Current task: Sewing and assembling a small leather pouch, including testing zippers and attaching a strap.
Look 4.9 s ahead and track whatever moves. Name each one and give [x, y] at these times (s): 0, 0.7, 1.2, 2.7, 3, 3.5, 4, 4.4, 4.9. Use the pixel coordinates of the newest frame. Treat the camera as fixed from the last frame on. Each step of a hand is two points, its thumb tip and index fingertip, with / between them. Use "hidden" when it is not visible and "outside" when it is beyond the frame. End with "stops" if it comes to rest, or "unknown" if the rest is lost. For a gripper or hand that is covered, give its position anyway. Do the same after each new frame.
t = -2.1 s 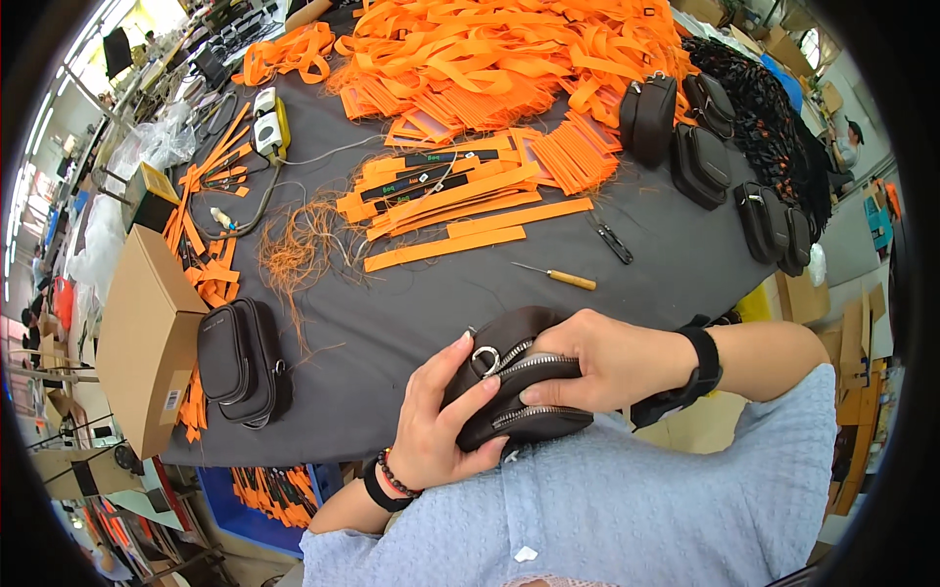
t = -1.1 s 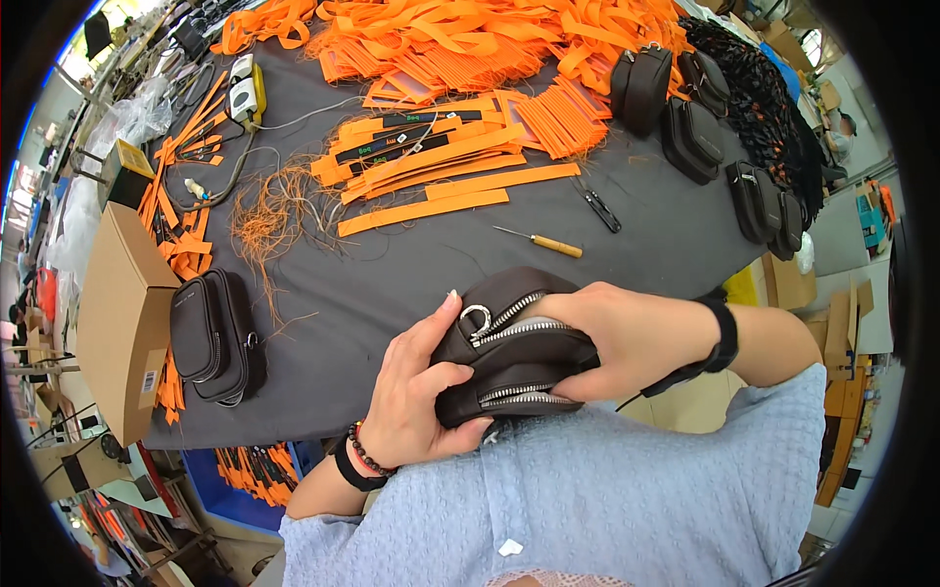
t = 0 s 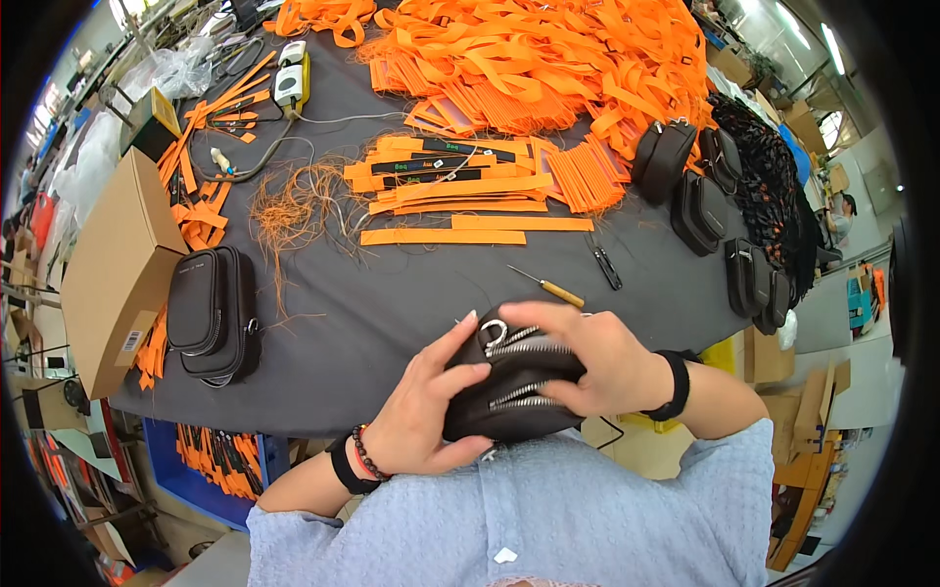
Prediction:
dark brown leather zip pouch: [514, 374] [518, 381] [537, 395] [523, 385] [525, 383] [524, 372] [529, 356] [518, 355] [498, 380]
left hand: [485, 429]/[486, 366] [481, 417]/[488, 364] [487, 436]/[496, 383] [468, 422]/[465, 360] [468, 420]/[468, 361] [473, 414]/[466, 344] [477, 408]/[460, 337] [461, 372]/[463, 336] [423, 394]/[430, 372]
right hand: [541, 391]/[514, 307] [575, 366]/[577, 345] [572, 377]/[580, 375] [559, 391]/[543, 316] [555, 398]/[532, 310] [568, 367]/[542, 295] [574, 336]/[561, 272] [554, 329]/[549, 270] [543, 346]/[522, 303]

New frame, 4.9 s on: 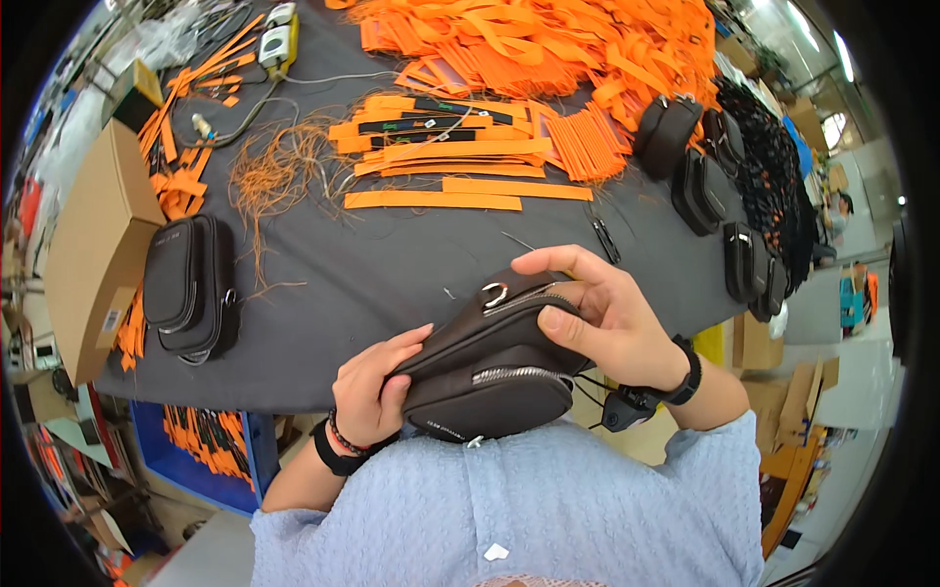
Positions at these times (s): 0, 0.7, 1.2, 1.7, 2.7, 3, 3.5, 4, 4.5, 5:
dark brown leather zip pouch: [492, 357] [448, 337] [527, 292] [590, 314] [561, 317] [555, 319] [524, 338] [471, 359] [473, 358] [484, 362]
left hand: [411, 370]/[418, 345] [329, 386]/[342, 341] [409, 356]/[376, 292] [556, 386]/[530, 283] [520, 401]/[495, 278] [513, 377]/[500, 273] [466, 347]/[471, 276] [418, 389]/[442, 360] [433, 364]/[442, 348] [443, 392]/[455, 368]
right hand: [543, 322]/[521, 274] [599, 335]/[615, 235] [561, 394]/[622, 199] [618, 390]/[646, 239] [565, 403]/[646, 255] [585, 387]/[622, 240] [589, 347]/[541, 231] [514, 339]/[477, 260] [515, 340]/[479, 264] [537, 351]/[499, 263]

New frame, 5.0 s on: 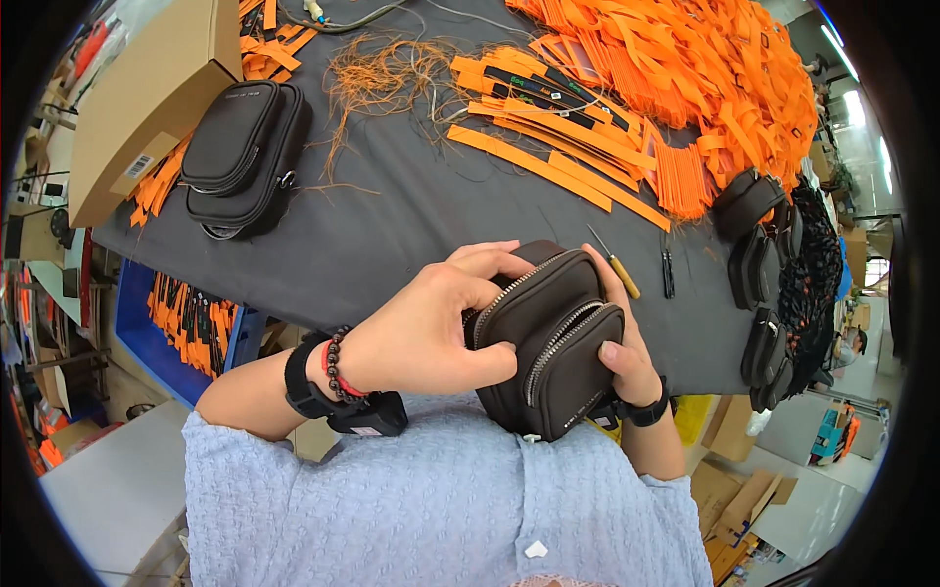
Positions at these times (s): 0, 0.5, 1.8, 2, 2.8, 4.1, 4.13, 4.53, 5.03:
dark brown leather zip pouch: [546, 340] [562, 347] [540, 328] [537, 329] [532, 346] [796, 381] [799, 379] [785, 353] [789, 359]
left hand: [502, 357]/[518, 336] [533, 336]/[532, 330] [494, 323]/[522, 303] [494, 324]/[523, 300] [497, 339]/[476, 341] [500, 248]/[504, 240] [500, 249]/[505, 241] [458, 255]/[463, 249] [462, 261]/[468, 255]
right hand: [603, 346]/[582, 250] [621, 374]/[610, 257] [592, 316]/[572, 251] [587, 319]/[572, 256] [551, 430]/[560, 384] [792, 416]/[791, 402] [798, 413]/[795, 400] [795, 375]/[799, 394] [742, 257]/[770, 269]

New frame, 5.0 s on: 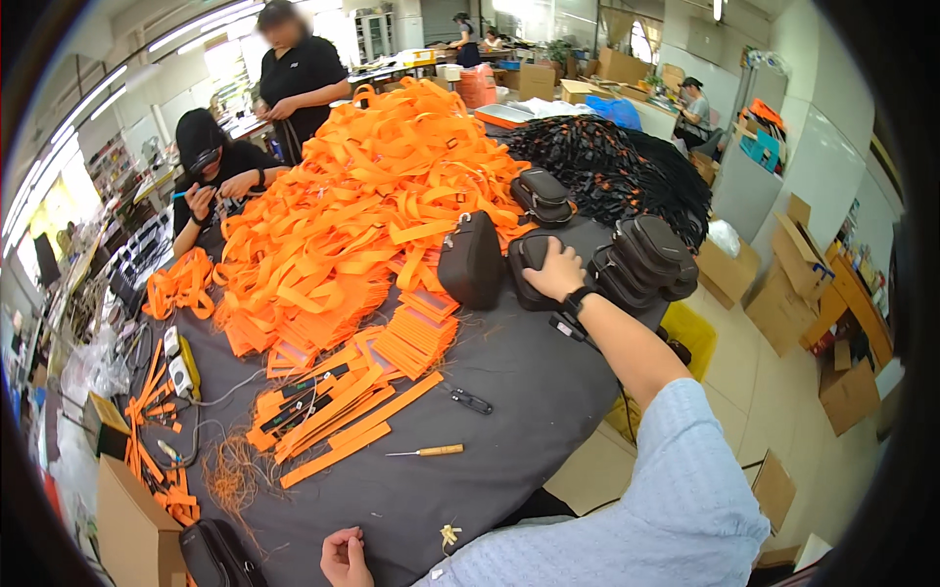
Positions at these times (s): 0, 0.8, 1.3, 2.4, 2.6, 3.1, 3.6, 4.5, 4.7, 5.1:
dark brown leather zip pouch: [538, 271] [366, 508] [353, 571] [380, 530] [381, 518] [380, 512] [363, 524] [371, 548] [372, 540] [378, 530]
small yellowish paper strip: hidden [356, 486] [356, 486] [380, 499] [420, 490] [454, 535] [447, 531] stops
left hand: [356, 539]/[357, 532] [324, 555]/[296, 508] [324, 559]/[307, 541] [327, 471]/[352, 465] [328, 456]/[352, 458] [324, 452]/[349, 465] [310, 476]/[332, 458] [382, 559]/[344, 548] [378, 557]/[348, 544] [367, 544]/[353, 532]
right hand: [526, 275]/[555, 239] [429, 530]/[404, 555] [382, 553]/[353, 541] [382, 471]/[387, 471] [406, 457]/[407, 457] [459, 520]/[455, 507] [441, 495]/[436, 482] [374, 556]/[340, 504] [367, 538]/[333, 499] [365, 512]/[335, 484]

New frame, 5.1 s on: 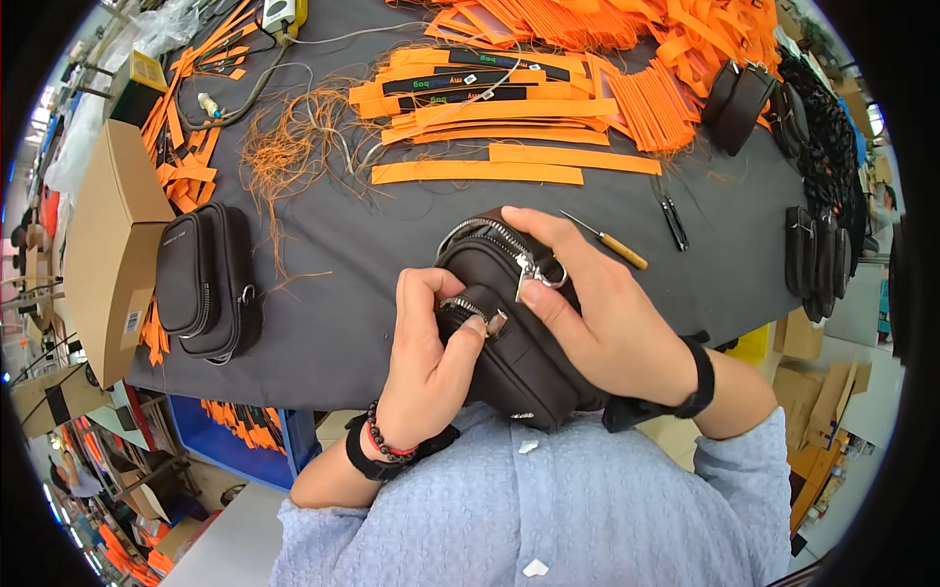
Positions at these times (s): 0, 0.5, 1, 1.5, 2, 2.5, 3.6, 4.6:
dark brown leather zip pouch: [511, 318] [504, 329] [503, 337] [477, 371] [481, 417] [451, 346] [468, 305] [449, 308]
wooden-handled awl: [609, 242] [609, 242] [609, 242] [609, 242] [609, 242] hidden [603, 236] [517, 352]
left hand: [464, 325]/[454, 296] [444, 353]/[468, 330] [452, 351]/[463, 330] [465, 400]/[420, 356] [468, 437]/[466, 410] [453, 389]/[446, 358] [449, 349]/[444, 321] [461, 346]/[454, 316]
right hand: [531, 287]/[515, 217] [534, 323]/[510, 253] [532, 329]/[506, 252] [508, 378]/[443, 314] [502, 426]/[441, 376] [518, 390]/[464, 366] [625, 248]/[633, 227] [567, 378]/[515, 345]

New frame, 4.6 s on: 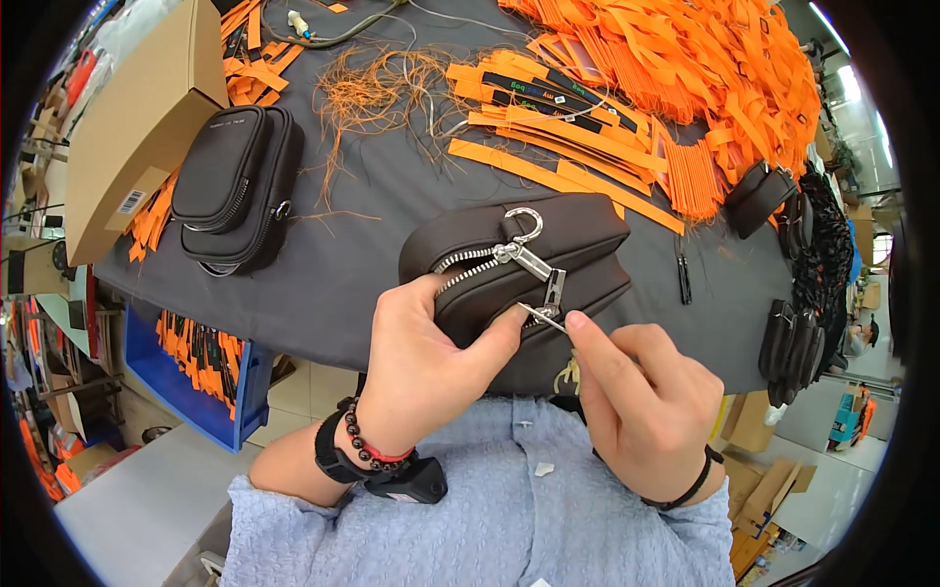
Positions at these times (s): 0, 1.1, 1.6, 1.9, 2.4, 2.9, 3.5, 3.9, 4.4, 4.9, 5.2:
dark brown leather zip pouch: [514, 279] [529, 277] [548, 280] [552, 278] [554, 287] [552, 282] [552, 276] [542, 271] [563, 279] [575, 269] [570, 267]
wooden-handled awl: [570, 333] [566, 328] [569, 325] [577, 331] [596, 340] [577, 338] [581, 334] [583, 338] [579, 325] [580, 324] [590, 332]
left hand: [517, 317]/[513, 289] [523, 310]/[523, 290] [527, 309]/[530, 284] [502, 280]/[529, 277] [520, 317]/[522, 288] [530, 319]/[532, 292] [531, 316]/[536, 289] [530, 315]/[536, 286] [499, 270]/[535, 266] [496, 263]/[542, 266] [504, 277]/[541, 275]
right hand: [601, 370]/[582, 320] [580, 358]/[570, 310] [584, 354]/[566, 315] [595, 364]/[580, 324] [608, 374]/[604, 333] [600, 377]/[587, 333] [603, 379]/[589, 329] [599, 385]/[588, 331] [597, 360]/[583, 317] [595, 358]/[585, 316] [612, 362]/[599, 329]

